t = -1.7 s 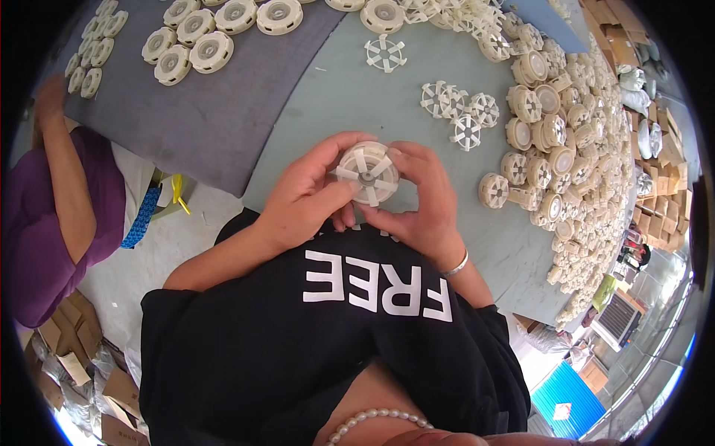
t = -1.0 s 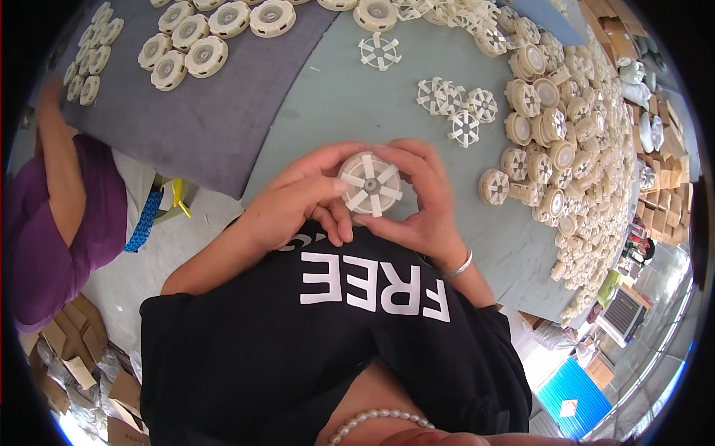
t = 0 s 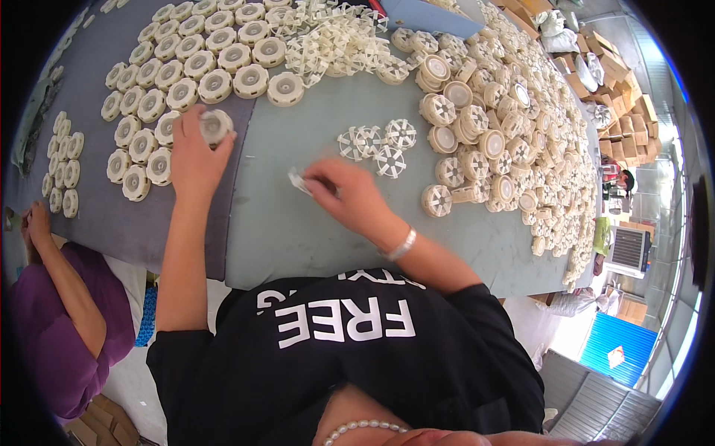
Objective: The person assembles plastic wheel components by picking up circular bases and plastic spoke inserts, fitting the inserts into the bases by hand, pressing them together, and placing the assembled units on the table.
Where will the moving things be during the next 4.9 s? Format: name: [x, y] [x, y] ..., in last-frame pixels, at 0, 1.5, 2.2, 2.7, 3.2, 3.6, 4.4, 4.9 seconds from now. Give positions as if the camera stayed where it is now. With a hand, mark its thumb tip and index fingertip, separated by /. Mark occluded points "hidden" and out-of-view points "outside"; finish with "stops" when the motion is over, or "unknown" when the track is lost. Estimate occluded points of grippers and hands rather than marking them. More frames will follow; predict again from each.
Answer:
cream circular wheel base: [216, 126] [308, 224] hidden hidden hidden hidden hidden hidden
white spoke insert: [301, 181] [309, 223] hidden hidden hidden hidden hidden hidden
cream circular wheel base: [135, 182] [135, 182] [186, 178] [311, 230] [310, 230] [308, 232] [354, 219] hidden
cream circular wheel base: [161, 166] [161, 166] [218, 164] [338, 201] [338, 201] [338, 201] [338, 201] [330, 214]
white spoke insert: [390, 162] [390, 162] [363, 174] [386, 218] [342, 217] [314, 234] [353, 220] hidden
white spoke insert: [401, 134] [401, 134] [401, 134] [401, 134] [401, 134] [401, 134] [401, 134] [370, 139]
left hand: [229, 133]/[202, 108] [319, 236]/[308, 199] [216, 170]/[189, 151] [316, 252]/[306, 198] [317, 248]/[314, 204] [314, 257]/[309, 200] [304, 232]/[295, 196] [336, 235]/[333, 191]
right hand: [307, 185]/[306, 176] [327, 237]/[319, 203] [354, 195]/[363, 153] [388, 239]/[387, 201] [357, 236]/[345, 198] [339, 250]/[320, 215] [357, 227]/[364, 193] [377, 153]/[387, 120]

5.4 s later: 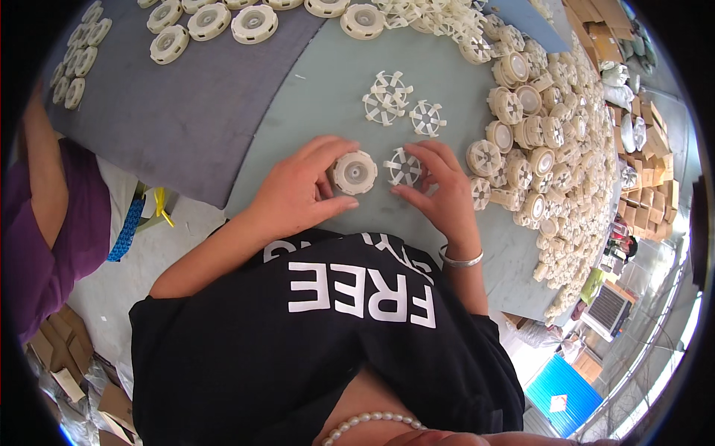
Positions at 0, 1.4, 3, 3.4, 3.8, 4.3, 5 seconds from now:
white spoke insert: [427, 118] [423, 150] hidden hidden hidden hidden hidden
cream circular wheel base: [255, 23] [318, 146] hidden hidden hidden hidden hidden
cream circular wheel base: [362, 20] [362, 20] [362, 20] [359, 59] [350, 152] [352, 157] [398, 149]
white spoke insert: [390, 91] [390, 91] [390, 91] [418, 141] [425, 143] [433, 144] [396, 148]
white spoke insert: [382, 106] [382, 106] [382, 106] [404, 136] [408, 141] [416, 130] [416, 130]
left hand: [350, 202]/[354, 151] [312, 165]/[322, 113] [341, 61]/[336, 26] [350, 77]/[355, 52] [347, 179]/[357, 136] [349, 183]/[354, 135] [345, 116]/[337, 76]
right hand: [396, 193]/[408, 150] [415, 169]/[435, 137] [407, 131]/[422, 97] [437, 143]/[432, 131] [422, 167]/[434, 128] [427, 163]/[449, 120] [406, 167]/[429, 131]

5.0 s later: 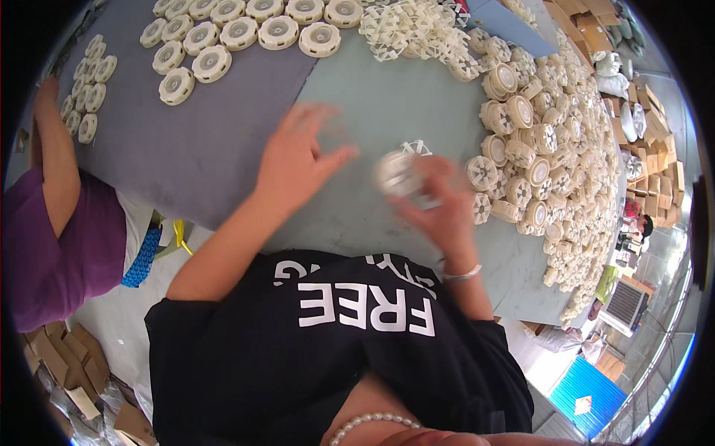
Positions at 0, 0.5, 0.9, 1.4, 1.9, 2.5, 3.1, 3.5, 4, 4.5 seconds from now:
cream circular wheel base: [320, 40] [335, 109] [352, 184] [352, 188] [454, 170] hidden hidden hidden hidden hidden
white spoke insert: [416, 151] [402, 185] [408, 181] [355, 186] [445, 168] hidden hidden hidden hidden hidden
bunch of white spoke inserts: [416, 30] [416, 30] [416, 30] [416, 30] [416, 30] [416, 30] [416, 30] [427, 7] outside outside
assembled cream wheel: hidden hidden hidden hidden hidden hidden [461, 63] [454, 66] [456, 88] [558, 127]
left hand: [345, 147]/[335, 109] [329, 126]/[335, 87] [356, 205]/[355, 165] [354, 201]/[346, 162] [352, 200]/[349, 151] [448, 220]/[493, 154] [410, 83]/[423, 16] [435, 20]/outside outside outside
right hand: [407, 191]/[426, 154] [397, 208]/[403, 164] [405, 202]/[414, 165] [361, 210]/[367, 168] [425, 196]/[446, 160] [461, 220]/[513, 198] [452, 153]/[464, 129] [433, 74]/[464, 51] [438, 103]/[460, 73] [536, 136]/[558, 112]

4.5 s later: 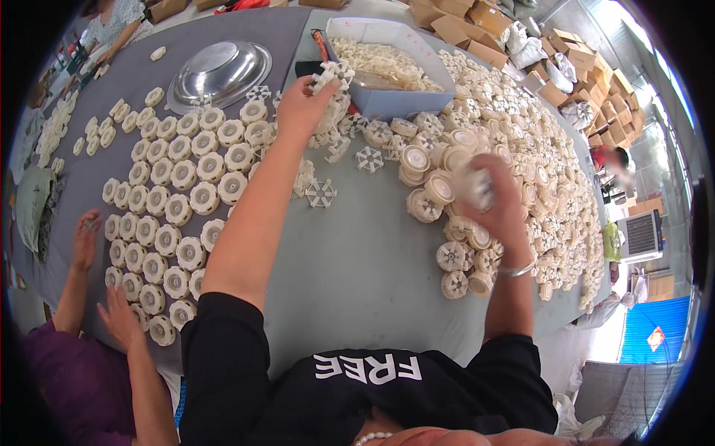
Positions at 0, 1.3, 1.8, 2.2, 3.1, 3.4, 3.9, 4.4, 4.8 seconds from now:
bunch of white spoke inserts: [333, 95] [341, 226] stops
cream circular wheel base: hidden [247, 215] [247, 215] [247, 215] [247, 215] [218, 234] [306, 286] [332, 326] [338, 332]
white spoke insert: hidden hidden hidden hidden hidden hidden hidden [391, 292] [357, 328]
left hand: [337, 83]/[321, 81] [356, 199]/[352, 195] [343, 266]/[335, 223] [347, 266]/[333, 224] [371, 222]/[328, 169] [280, 229]/[254, 193] [308, 296]/[307, 256] [340, 336]/[332, 296] [351, 346]/[334, 300]
right hand: [463, 201]/[472, 168] [517, 163]/[525, 152] [505, 168]/[512, 165] [509, 178]/[516, 167] [360, 146]/[357, 132] [363, 208]/[355, 184] [375, 311]/[362, 303] [391, 310]/[389, 284] [365, 339]/[354, 313]

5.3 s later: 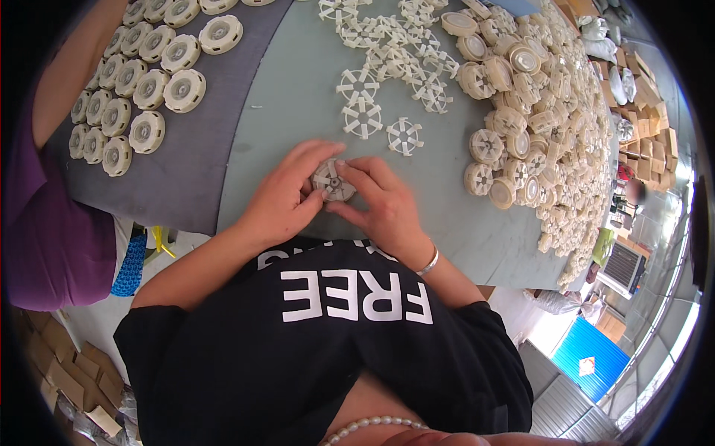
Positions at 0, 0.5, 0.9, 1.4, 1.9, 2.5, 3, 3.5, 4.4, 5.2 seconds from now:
cream circular wheel base: [333, 181] [491, 149] hidden hidden hidden hidden hidden hidden hidden hidden
white spoke insert: [334, 181] [491, 149] hidden hidden hidden hidden hidden hidden hidden hidden
cream circular wheel base: [184, 90] [189, 89] [306, 163] [327, 176] [335, 173] [331, 170] [331, 172] [435, 158] stops
white spoke insert: [404, 136] [404, 136] [389, 177] [404, 167] [369, 175] [329, 170] [330, 172] [435, 157] [441, 157] [441, 157]
cream circular wheel base: [146, 132] [146, 132] [146, 132] [146, 132] [146, 132] [146, 132] [146, 132] [146, 132] [236, 136] [322, 179]
white spoke insert: [362, 118] [362, 118] [362, 118] [362, 118] [362, 118] [362, 118] [362, 118] [362, 118] [399, 177] [332, 186]
white spoke insert: [357, 87] [357, 87] [357, 87] [357, 87] [357, 87] [357, 87] [357, 87] [357, 87] [387, 147] [387, 146]
left hand: [321, 192]/[340, 147] [215, 96]/[190, 65] [311, 188]/[317, 135] [330, 199]/[333, 158] [333, 196]/[342, 162] [328, 181]/[326, 143] [325, 172]/[324, 138] [203, 145]/[181, 121] [253, 155]/[232, 110] [321, 192]/[314, 154]
right hand: [336, 207]/[340, 166] [487, 144]/[518, 130] [390, 182]/[393, 160] [405, 188]/[410, 147] [369, 199]/[379, 153] [339, 200]/[346, 158] [332, 193]/[346, 153] [423, 174]/[447, 139] [390, 198]/[411, 153] [343, 208]/[340, 164]

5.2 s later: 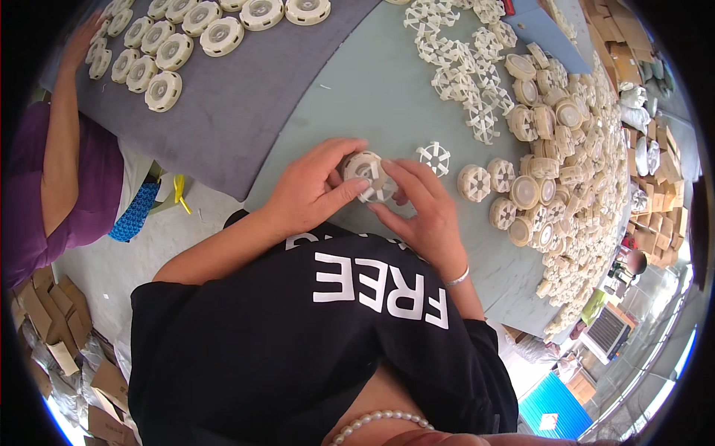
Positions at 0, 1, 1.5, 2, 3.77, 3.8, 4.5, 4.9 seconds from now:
cream circular wheel base: [363, 173] [452, 258] stops
white spoke insert: [377, 182] hidden hidden hidden hidden hidden [457, 252] hidden
cream circular wheel base: [163, 90] [302, 121] [370, 169] [371, 178] [426, 249] stops
white spoke insert: [433, 158] [414, 170] [411, 180] [403, 183] hidden hidden [427, 250] [427, 250]
cream circular wheel base: [307, 9] [307, 9] [307, 9] [307, 9] [367, 168] [368, 168] [412, 219] [412, 219]
white spoke insert: hidden hidden hidden hidden [391, 181] [385, 181] [414, 219] [414, 219]
cream circular wheel base: [261, 12] [261, 12] [261, 12] [261, 12] [261, 12] [261, 12] [261, 12] [306, 55]
white spoke insert: hidden hidden hidden hidden [445, 145] [445, 145] [445, 145] [395, 174]
left hand: [361, 185]/[362, 147] [311, 145]/[301, 93] [367, 194]/[377, 158] [361, 192]/[372, 155] [367, 188]/[363, 146] [366, 187]/[360, 147] [287, 40]/[279, 3] [309, 81]/[309, 34]
right hand: [375, 206]/[386, 163] [409, 188]/[424, 153] [406, 202]/[424, 163] [398, 206]/[415, 166] [397, 201]/[404, 159] [390, 200]/[398, 157] [440, 190]/[454, 159] [410, 189]/[411, 181]

